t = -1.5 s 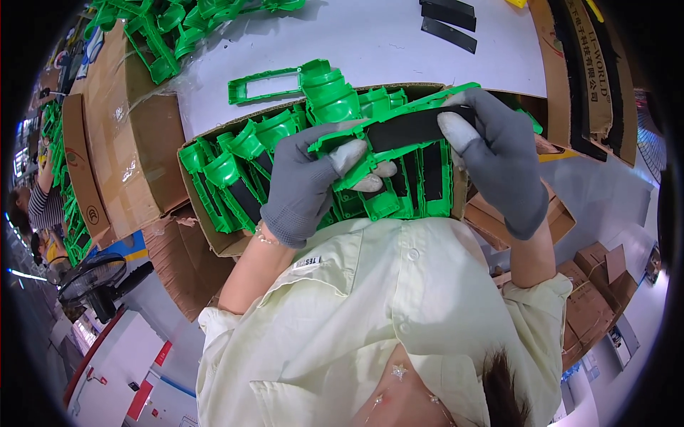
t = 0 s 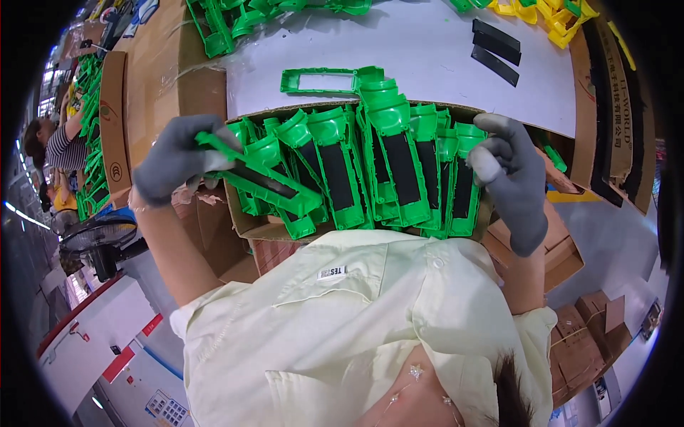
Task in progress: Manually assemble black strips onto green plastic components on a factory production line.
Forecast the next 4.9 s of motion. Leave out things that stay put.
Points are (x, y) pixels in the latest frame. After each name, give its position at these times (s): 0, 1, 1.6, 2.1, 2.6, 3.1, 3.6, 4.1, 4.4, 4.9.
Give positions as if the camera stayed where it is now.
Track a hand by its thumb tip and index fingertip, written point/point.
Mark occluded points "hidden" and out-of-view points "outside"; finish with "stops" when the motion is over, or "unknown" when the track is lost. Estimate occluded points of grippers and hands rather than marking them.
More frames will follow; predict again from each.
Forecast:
green plastic frame: (260, 176) (282, 165) (282, 165) (282, 165) (282, 165) (282, 165) hidden hidden hidden hidden
green plastic frame: (331, 81) (305, 9) (430, 110) (424, 123) (378, 140) (288, 162) (286, 148) stops
green plastic frame: hidden hidden hidden hidden hidden hidden hidden (340, 49) (408, 75) (426, 117)
black strip: (264, 180) (277, 172) (277, 172) (277, 172) (277, 172) (277, 172) hidden hidden hidden hidden
black strip: (495, 66) (502, 82) (459, 111) (447, 120) (388, 145) (293, 173) (290, 162) stops
black strip: hidden hidden hidden hidden hidden hidden (496, 51) (496, 53) (473, 88) (459, 118)
left hand: (232, 156)/(235, 143) (286, 16)/outside (392, 118)/(401, 97) (399, 126)/(403, 107) (355, 143)/(364, 125) (268, 129)/(268, 104) (350, 9)/(360, 7) (308, 34)/(301, 23) (360, 82)/(369, 66) (396, 114)/(408, 101)
right hand: (468, 156)/(476, 125) (497, 63)/(501, 55) (480, 113)/(476, 98) (485, 109)/(500, 86) (433, 155)/(440, 134) (493, 123)/(497, 99) (513, 75)/(518, 65) (510, 69)/(518, 67) (503, 97)/(502, 83) (483, 118)/(489, 108)

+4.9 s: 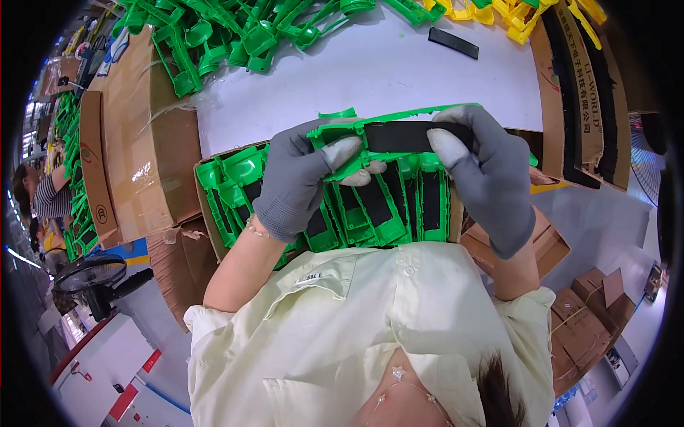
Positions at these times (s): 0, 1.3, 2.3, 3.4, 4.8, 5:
green plastic frame: (383, 139) (202, 228) (222, 213) stops
green plastic frame: hidden hidden hidden (379, 131) (393, 164) (385, 173)
black strip: (413, 137) (208, 231) (228, 220) stops
black strip: hidden hidden (453, 43) (416, 128) (406, 166) (396, 174)
left hand: (351, 143)/(363, 126) (179, 213)/(180, 203) (240, 36)/(266, 15) (340, 136)/(351, 119) (375, 170)/(379, 151) (367, 178)/(369, 158)
right hand: (437, 133)/(442, 121) (422, 145)/(425, 109) (469, 63)/(474, 51) (444, 127)/(443, 116) (443, 141)/(452, 125) (426, 170)/(428, 159)

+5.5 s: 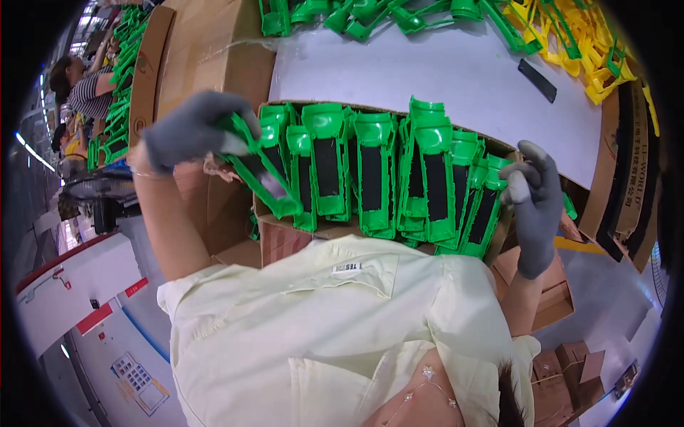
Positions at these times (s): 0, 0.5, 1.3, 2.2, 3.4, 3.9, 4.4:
green plastic frame: (260, 167) (277, 156) stops
green plastic frame: hidden hidden hidden (409, 28) (472, 116) (489, 130) (482, 140)
black strip: (263, 175) (280, 163) stops
black strip: (538, 80) (538, 80) (537, 84) (534, 81) (523, 136) (516, 139) (500, 146)
left hand: (251, 147)/(260, 133) (341, 32)/(369, 24) (381, 23)/outside (393, 23)/(436, 17) (443, 113)/(451, 107) (457, 125)/(463, 114) (469, 144)/(470, 129)
right hand: (518, 173)/(526, 145) (540, 122)/(543, 113) (545, 107)/(554, 94) (543, 99)/(554, 86) (551, 143)/(552, 121) (541, 148)/(545, 129) (518, 154)/(531, 139)

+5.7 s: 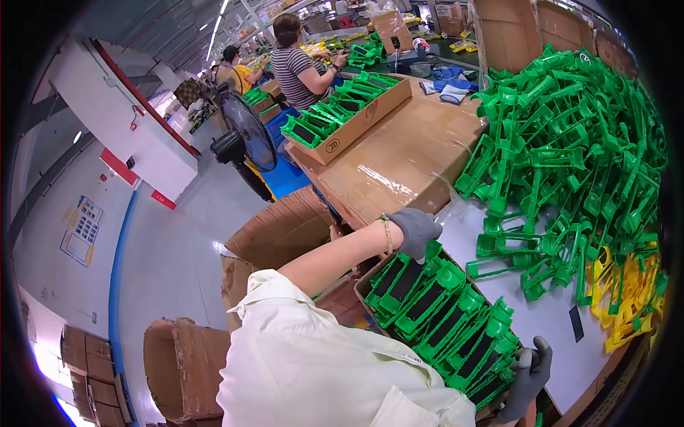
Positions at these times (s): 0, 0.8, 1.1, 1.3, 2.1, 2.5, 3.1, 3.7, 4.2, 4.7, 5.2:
green plastic frame: hidden hidden hidden hidden (519, 323) (518, 299) (485, 266) (510, 278) (507, 280) (497, 302) (500, 318)
black strip: (576, 323) (576, 323) (576, 323) (576, 323) (576, 323) (576, 323) (568, 327) (578, 341) (578, 325) (513, 319) (508, 324)
left hand: (421, 258)/(433, 235) (506, 263)/(533, 230) (504, 252)/(507, 239) (511, 234)/(512, 219) (518, 331)/(524, 315) (504, 291)/(515, 284) (476, 264)/(483, 253) (490, 274)/(499, 263) (489, 276)/(498, 266) (487, 288)/(494, 285) (492, 310)/(500, 303)
right hand: (526, 351)/(537, 340) (543, 355)/(545, 348) (543, 353)/(546, 346) (545, 358)/(548, 351) (526, 347)/(532, 335) (568, 331)/(586, 317) (569, 339)/(580, 331) (586, 335)/(590, 336) (575, 330)/(576, 327) (525, 327)/(525, 321) (520, 330)/(528, 326)

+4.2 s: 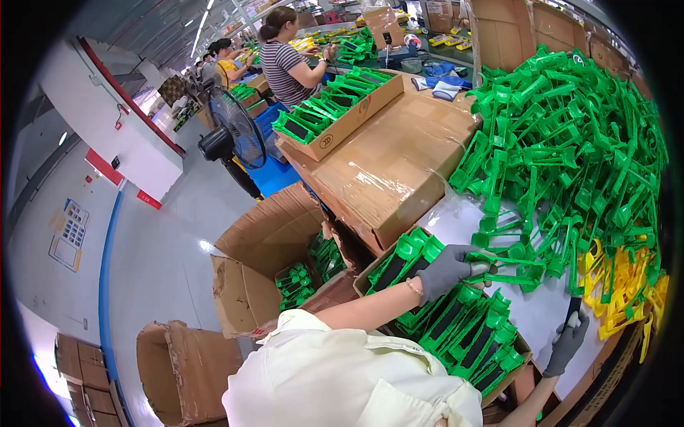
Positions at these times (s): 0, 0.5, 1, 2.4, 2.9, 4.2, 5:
green plastic frame: (504, 269) (495, 291) (500, 306) (408, 268) (413, 271) hidden hidden
black strip: (573, 311) (514, 305) (508, 311) (406, 270) (411, 272) hidden hidden
cardboard tray of green parts: (444, 315) (444, 315) (444, 315) (444, 315) (443, 319) (385, 161) (364, 111)
left hand: (488, 266)/(495, 256) (488, 277)/(492, 274) (493, 298)/(499, 291) (399, 224)/(396, 217) (383, 253)/(394, 252) (292, 200)/(308, 191) (435, 201)/(452, 179)
right hand: (569, 316)/(570, 313) (524, 314)/(523, 308) (519, 317)/(526, 312) (508, 387)/(520, 379) (497, 399)/(497, 382) (464, 112)/(456, 113) (492, 356)/(496, 356)

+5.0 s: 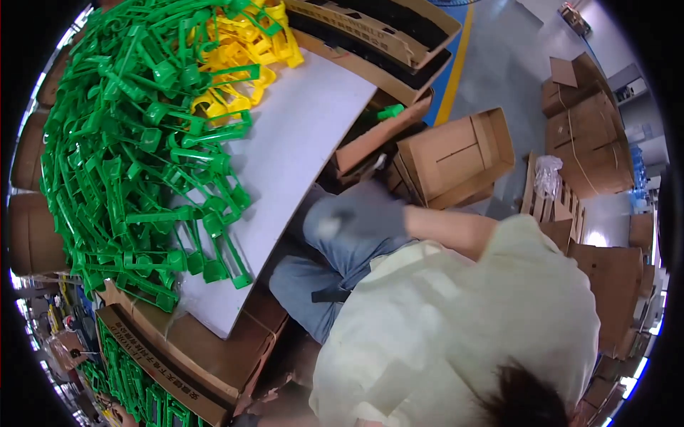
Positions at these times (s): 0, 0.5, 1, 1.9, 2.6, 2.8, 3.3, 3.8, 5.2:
empty cardboard tray: (457, 158) (469, 153) (480, 143) (321, 273) (326, 281) stops
stack of black strips: hidden hidden hidden (427, 30) (427, 30) (427, 30) (427, 30) (418, 26) (378, 5)
left hand: (189, 370)/(164, 342) (263, 371)/(208, 369) (419, 268)/(332, 205) (266, 375)/(268, 360) (253, 360)/(254, 354) (253, 359)/(255, 352) (256, 357)/(255, 348) (256, 357)/(256, 348) (258, 361)/(254, 353)
right hand: (335, 228)/(334, 219) (434, 168)/(435, 156) (441, 238)/(455, 218) (442, 27)/outside (451, 45)/(412, 21) (446, 47)/(409, 18) (443, 40)/(406, 16) (436, 40)/(397, 6) (405, 32)/outside

